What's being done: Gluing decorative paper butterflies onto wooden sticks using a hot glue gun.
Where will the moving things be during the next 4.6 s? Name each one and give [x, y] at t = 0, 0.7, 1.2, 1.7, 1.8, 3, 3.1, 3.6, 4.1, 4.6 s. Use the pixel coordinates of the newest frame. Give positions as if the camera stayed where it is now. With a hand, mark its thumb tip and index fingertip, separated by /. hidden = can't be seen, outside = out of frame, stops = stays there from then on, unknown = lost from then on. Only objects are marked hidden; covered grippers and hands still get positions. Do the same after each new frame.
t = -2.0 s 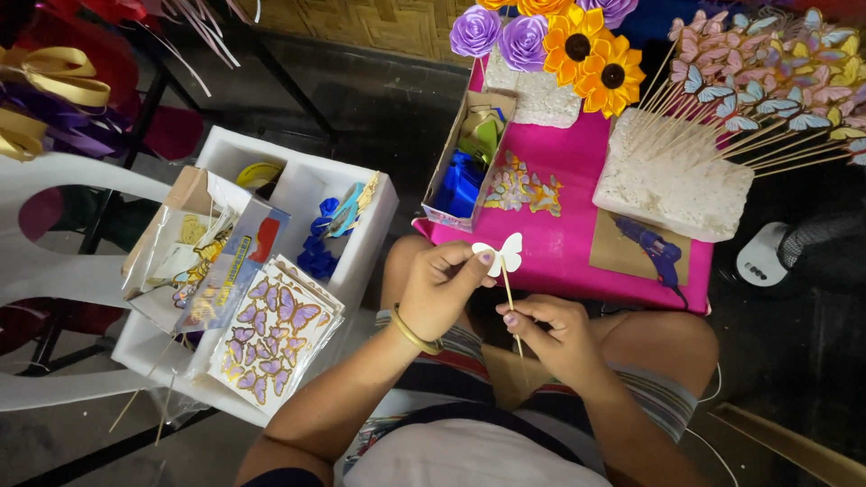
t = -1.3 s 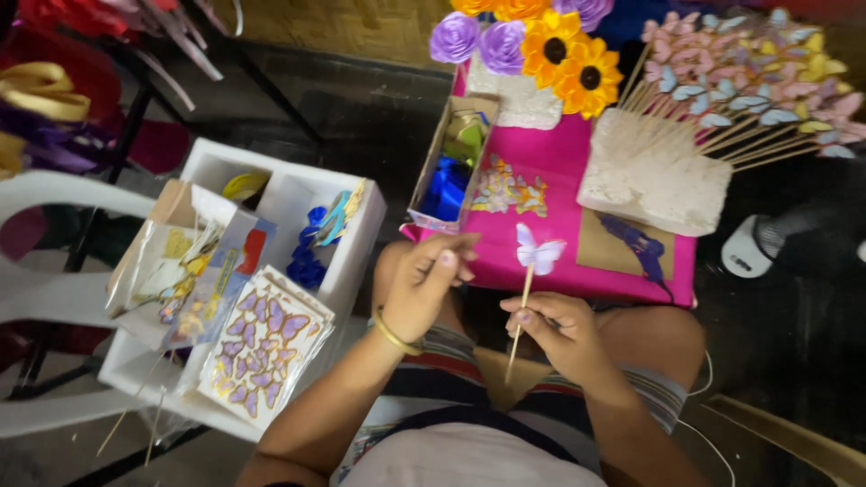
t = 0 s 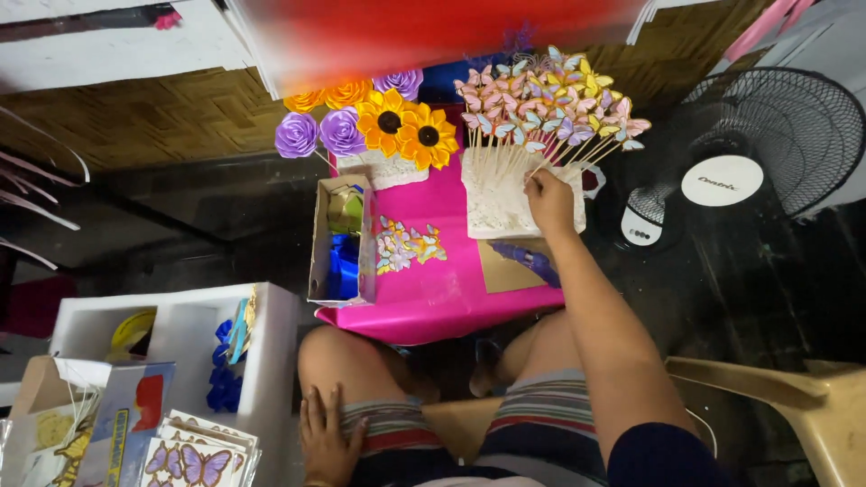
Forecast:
purple hot glue gun: [525, 258] [525, 258] [525, 258] [525, 258] [525, 258] [525, 258] [525, 258] [519, 257] [486, 346] [482, 343]
left hand: [366, 420]/[336, 386] [364, 419]/[336, 384] [362, 420]/[334, 384] [366, 416]/[334, 382] [365, 416]/[331, 380] [403, 322]/[395, 303] [418, 319]/[418, 311] [409, 325]/[414, 319] [382, 322]/[392, 327] [387, 325]/[398, 335]
right hand: [530, 180]/[524, 178] [524, 183]/[523, 181] [522, 186]/[521, 188] [496, 219]/[494, 214] [452, 246]/[449, 238] [423, 316]/[423, 312] [436, 319]/[437, 314] [514, 274]/[533, 263] [477, 371]/[489, 357] [477, 365]/[494, 358]

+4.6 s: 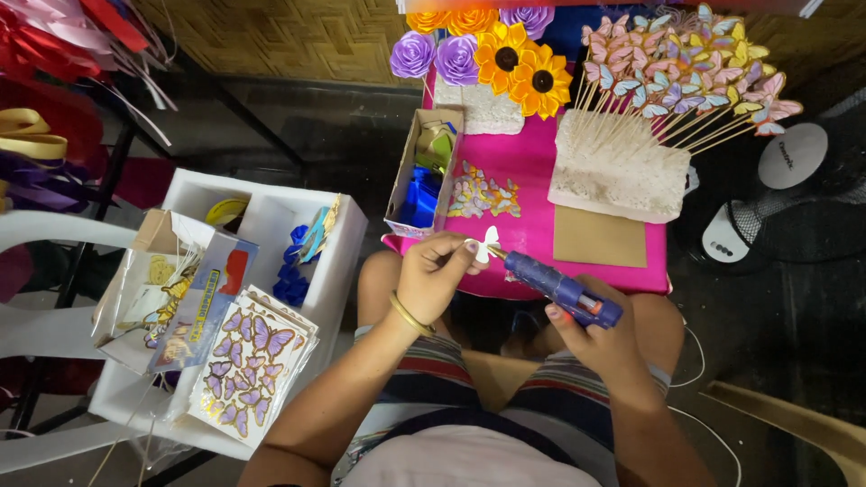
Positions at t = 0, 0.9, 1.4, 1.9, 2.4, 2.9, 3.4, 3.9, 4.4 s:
purple hot glue gun: [558, 287] [571, 242] [605, 228] [603, 234] stops
small purple and white paper butterfly: [484, 245] [464, 250] [396, 271] [372, 285] [358, 293] [302, 312] [314, 281] [405, 258] [449, 270]
thin wooden stick: hidden hidden hidden hidden hidden [326, 232] [422, 275] [475, 361] [473, 324]
left hand: [476, 242]/[484, 255] [451, 248]/[459, 258] [385, 272]/[393, 270] [363, 286]/[371, 283] [346, 297]/[356, 292] [290, 315]/[300, 311] [303, 283]/[309, 279] [390, 258]/[398, 277] [437, 270]/[443, 279]
right hand: [550, 305]/[566, 305] [570, 262]/[585, 243] [590, 240]/[621, 226] [594, 248]/[619, 243] [515, 223]/[511, 198] [331, 247]/[331, 244] [442, 226]/[434, 208] [470, 345]/[463, 341] [459, 306]/[452, 306]

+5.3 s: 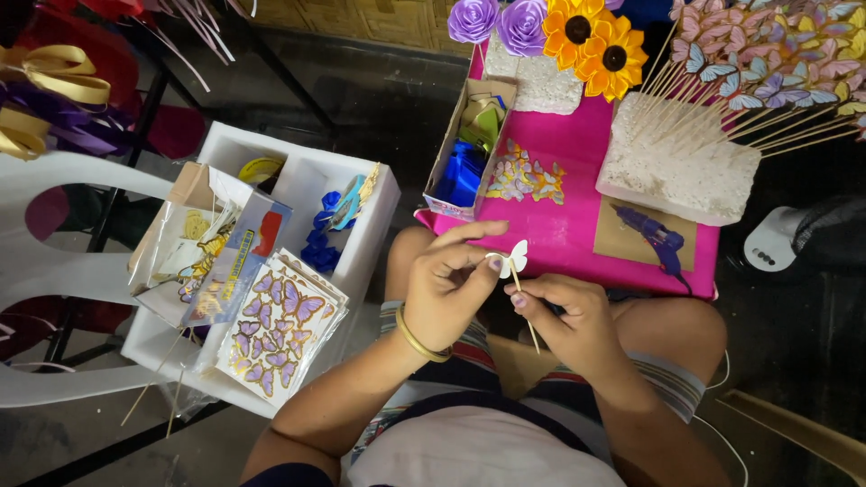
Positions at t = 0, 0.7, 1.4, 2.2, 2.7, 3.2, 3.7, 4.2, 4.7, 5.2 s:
small purple and white paper butterfly: [510, 260] [615, 241] [846, 132] [836, 126] [829, 129] hidden hidden hidden hidden hidden
thin wooden stick: [525, 307] [563, 293] [780, 152] [768, 147] [763, 151] hidden hidden hidden hidden hidden
small purple and white paper butterfly: hidden hidden hidden hidden hidden hidden [507, 187] [519, 181] [506, 270] [505, 291]
left hand: [498, 260]/[502, 270] [528, 344]/[522, 348] [431, 313]/[416, 273] [431, 314]/[417, 273] [431, 315]/[416, 274] [437, 311]/[416, 272] [433, 315]/[414, 274] [433, 314]/[413, 273] [483, 268]/[487, 254] [506, 297]/[505, 291]
right hand: [512, 289]/[504, 291] [561, 293]/[549, 276] [734, 171]/[732, 165] [728, 161]/[722, 163] [722, 168]/[718, 164] [700, 180]/[699, 182] [505, 200]/[504, 180] [516, 187]/[515, 181] [514, 264]/[502, 250] [632, 257]/[659, 248]

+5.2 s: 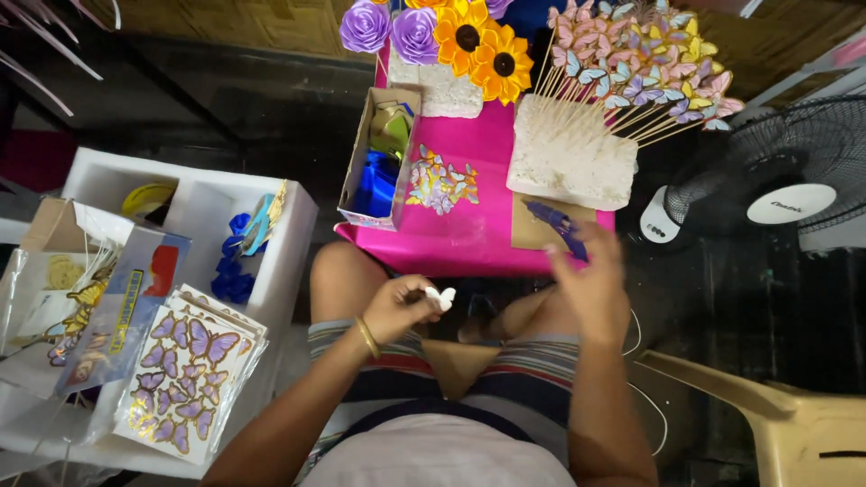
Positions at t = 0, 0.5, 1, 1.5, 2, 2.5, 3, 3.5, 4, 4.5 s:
purple hot glue gun: [559, 225] [558, 219] [520, 281] [517, 281] [514, 283] [556, 218] [556, 222] [532, 258] stops
small purple and white paper butterfly: [440, 298] [447, 250] [440, 243] [443, 244] [440, 242] [414, 249] [367, 284] [298, 322] [271, 322] [295, 310]
thin wooden stick: hidden hidden hidden hidden hidden hidden hidden hidden [272, 222] [358, 222]
left hand: [441, 303]/[440, 297] [437, 253]/[442, 247] [430, 242]/[436, 237] [432, 244]/[441, 239] [431, 242]/[439, 238] [401, 251]/[407, 244] [353, 290]/[357, 279] [288, 324]/[294, 316] [260, 326]/[268, 319] [282, 316]/[286, 309]
right hand: [550, 250]/[572, 240] [545, 227]/[566, 226] [506, 300]/[519, 293] [498, 296]/[520, 297] [501, 301]/[524, 305] [542, 226]/[563, 223] [550, 233]/[585, 214] [309, 247]/[301, 232] [276, 230]/[274, 227] [391, 163]/[395, 160]

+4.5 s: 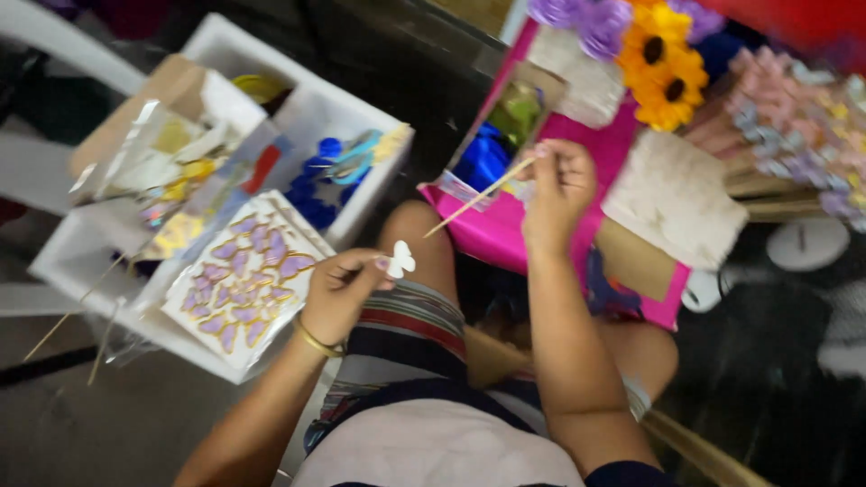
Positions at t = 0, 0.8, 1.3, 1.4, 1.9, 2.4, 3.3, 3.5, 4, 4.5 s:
small purple and white paper butterfly: [398, 260] [558, 270] [561, 271] [562, 271] [565, 275] [675, 277] [796, 187] [791, 182] [788, 194] [787, 192]
thin wooden stick: [480, 195] [554, 335] [560, 334] [561, 333] [563, 333] [604, 318] [750, 196] [742, 196] stops
left hand: [383, 261]/[388, 256] [543, 266]/[553, 260] [554, 268]/[565, 266] [555, 270]/[566, 266] [562, 274]/[573, 270] [556, 372]/[557, 365] [424, 307]/[423, 261] stops
right hand: [541, 149]/[547, 147] [545, 330]/[542, 322] [555, 325]/[552, 318] [556, 325]/[552, 319] [559, 323]/[553, 320] [606, 317]/[595, 311] [719, 206]/[716, 203] [707, 209]/[705, 208] [705, 207]/[701, 210] [695, 211]/[692, 210]

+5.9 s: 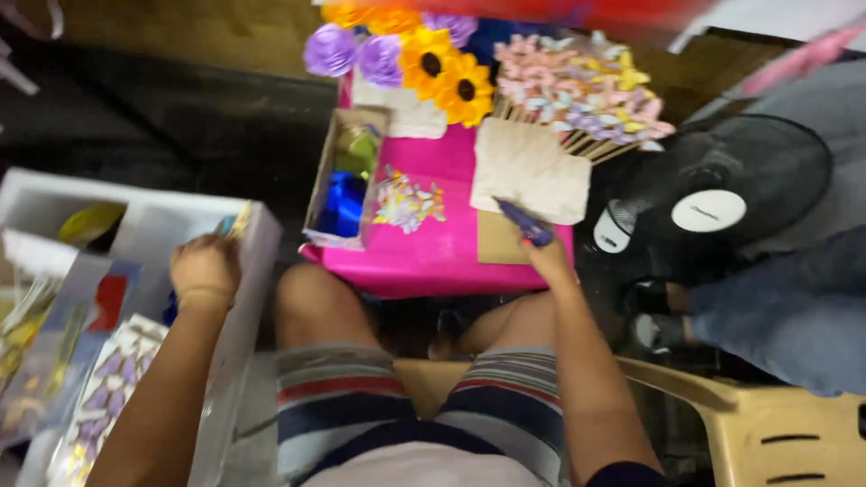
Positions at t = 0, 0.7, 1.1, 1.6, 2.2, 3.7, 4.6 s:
purple hot glue gun: [526, 223] [518, 226] [517, 230] [517, 230] [517, 230] [465, 294] [461, 292]
thin wooden stick: [233, 231] [153, 259] [306, 376] [280, 364] [335, 256] [351, 242] [356, 236]
small white-backed paper butterfly: hidden hidden hidden [412, 214] [419, 236] [388, 261] [390, 257]
left hand: [233, 245]/[228, 250] [159, 252]/[148, 252] [275, 327]/[294, 327] [299, 357]/[302, 371] [367, 272]/[357, 261] [375, 264]/[375, 258] [379, 261]/[380, 254]
right hand: [519, 239]/[528, 225] [512, 244]/[517, 228] [524, 244]/[551, 226] [400, 226]/[405, 218] [428, 238]/[431, 232] [455, 309]/[464, 303] [456, 310]/[476, 308]

